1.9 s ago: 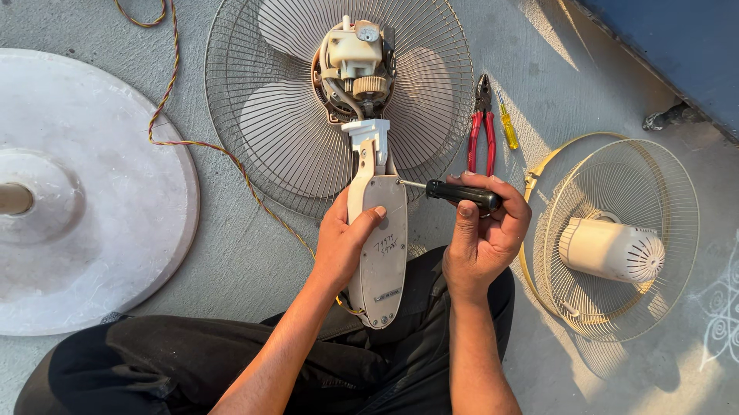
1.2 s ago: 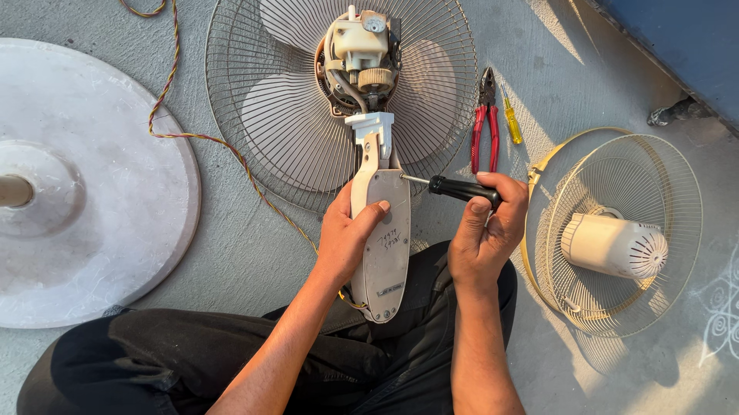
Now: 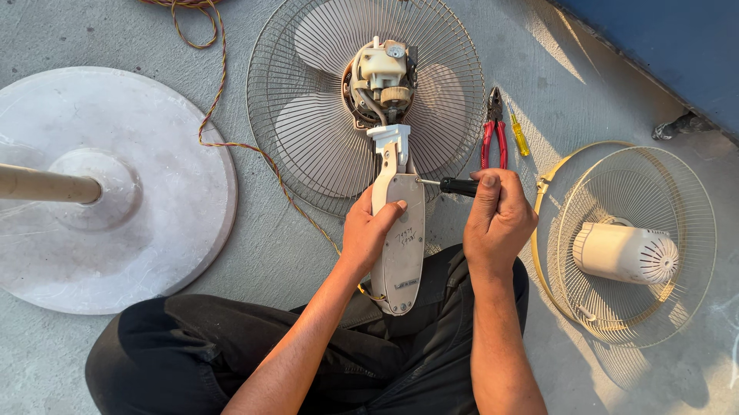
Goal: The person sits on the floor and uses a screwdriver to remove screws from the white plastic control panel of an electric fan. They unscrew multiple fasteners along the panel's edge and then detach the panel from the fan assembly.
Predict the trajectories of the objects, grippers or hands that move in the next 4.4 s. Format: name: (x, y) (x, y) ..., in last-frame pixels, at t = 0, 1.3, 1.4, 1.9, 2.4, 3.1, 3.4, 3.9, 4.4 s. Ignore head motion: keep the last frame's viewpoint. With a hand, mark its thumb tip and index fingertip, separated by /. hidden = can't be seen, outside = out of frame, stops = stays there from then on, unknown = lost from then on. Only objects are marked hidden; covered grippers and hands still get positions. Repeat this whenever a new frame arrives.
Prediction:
right hand: (488, 173)/(478, 175) (486, 178)/(498, 186) (484, 181)/(496, 184) (466, 185)/(493, 178) (483, 174)/(493, 150) (495, 173)/(492, 167) (491, 166)/(486, 168) (488, 178)/(500, 171) (478, 176)/(505, 152)

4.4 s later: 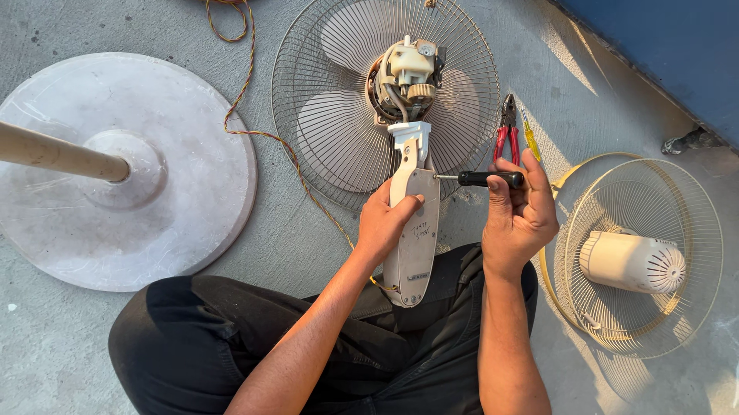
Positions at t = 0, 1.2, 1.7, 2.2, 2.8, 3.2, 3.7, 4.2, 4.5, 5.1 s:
black-handled screwdriver: (477, 179) (472, 187) (471, 185) (471, 187) (476, 184) (473, 187) (473, 186) (464, 188) (473, 188) (493, 179)
right hand: (494, 176)/(522, 154) (492, 181)/(500, 175) (486, 179)/(504, 162) (477, 185)/(501, 147) (455, 189)/(485, 151) (451, 193)/(481, 146) (447, 189)/(480, 153) (454, 178)/(480, 168) (445, 194)/(480, 151) (461, 171)/(468, 168)

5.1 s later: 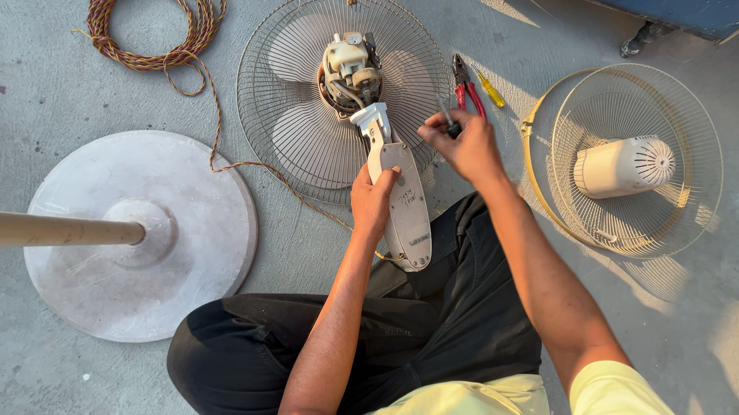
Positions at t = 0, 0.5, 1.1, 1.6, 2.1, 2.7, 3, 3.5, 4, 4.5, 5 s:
black-handled screwdriver: (453, 128) (430, 151) (430, 147) (433, 147) (432, 146) (430, 145) (429, 146) (487, 134) (464, 141) (481, 121) (483, 117)
right hand: (422, 131)/(429, 127) (409, 146)/(414, 145) (407, 144)/(414, 146) (407, 145)/(414, 145) (406, 146)/(416, 142) (406, 144)/(414, 146) (410, 145)/(412, 142) (467, 144)/(468, 139) (456, 158)/(459, 151) (463, 128)/(470, 120) (483, 109)/(478, 102)

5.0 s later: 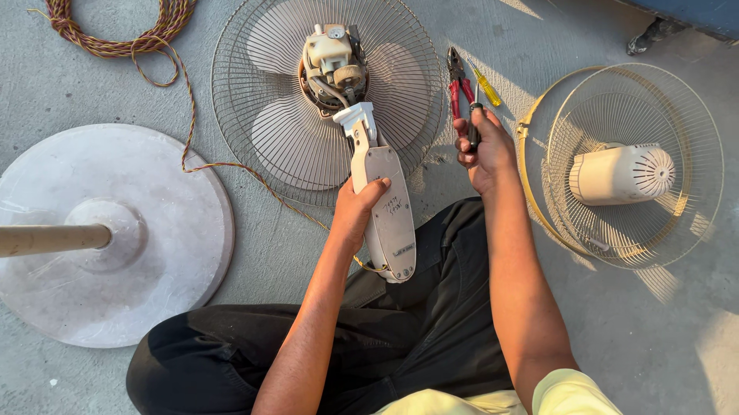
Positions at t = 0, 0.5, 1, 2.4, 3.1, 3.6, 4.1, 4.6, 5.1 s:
black-handled screwdriver: (475, 120) (469, 189) (469, 193) (443, 196) (441, 197) (433, 199) (439, 194) (436, 198) (441, 202)
right hand: (474, 111)/(470, 103) (471, 199)/(486, 176) (471, 197)/(508, 175) (448, 200)/(471, 180) (452, 197)/(463, 180) (445, 189)/(449, 191) (456, 181)/(456, 183) (450, 188)/(457, 176) (451, 200)/(470, 175)

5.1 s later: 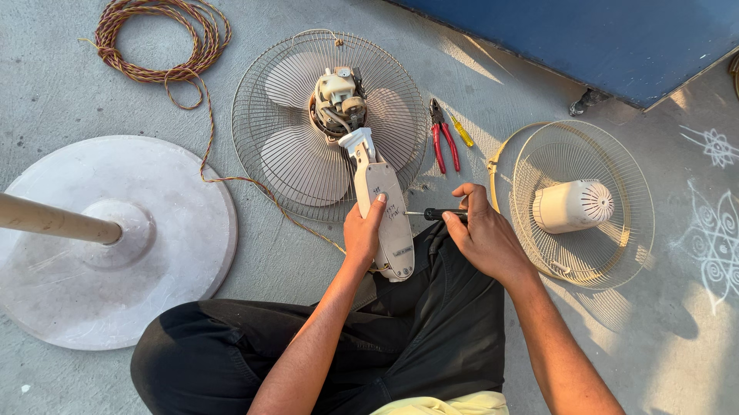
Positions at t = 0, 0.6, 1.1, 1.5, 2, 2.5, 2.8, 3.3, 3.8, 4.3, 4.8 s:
black-handled screwdriver: (436, 214) (431, 213) (438, 209) (440, 208) (436, 208) (436, 208) (443, 198) (440, 205) (440, 203) (441, 204) (444, 215)
right hand: (445, 212)/(462, 191) (436, 208)/(445, 189) (435, 209)/(455, 178) (436, 211)/(455, 175) (437, 202)/(452, 178) (439, 202)/(458, 185) (438, 199)/(459, 178) (446, 201)/(460, 183) (443, 203)/(463, 169) (439, 204)/(454, 176) (440, 227)/(447, 204)

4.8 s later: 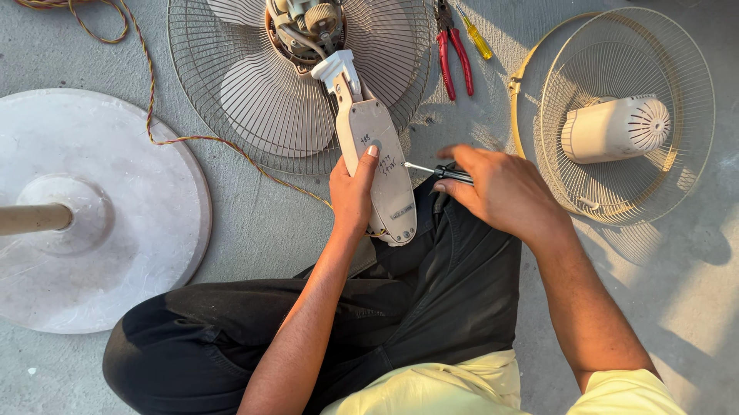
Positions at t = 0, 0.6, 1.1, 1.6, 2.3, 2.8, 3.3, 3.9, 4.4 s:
black-handled screwdriver: (445, 173) (422, 161) (423, 162) (421, 163) (421, 160) stops
right hand: (440, 190)/(449, 158) (403, 166)/(415, 163) (405, 167)/(408, 150) (406, 165)/(416, 160) stops

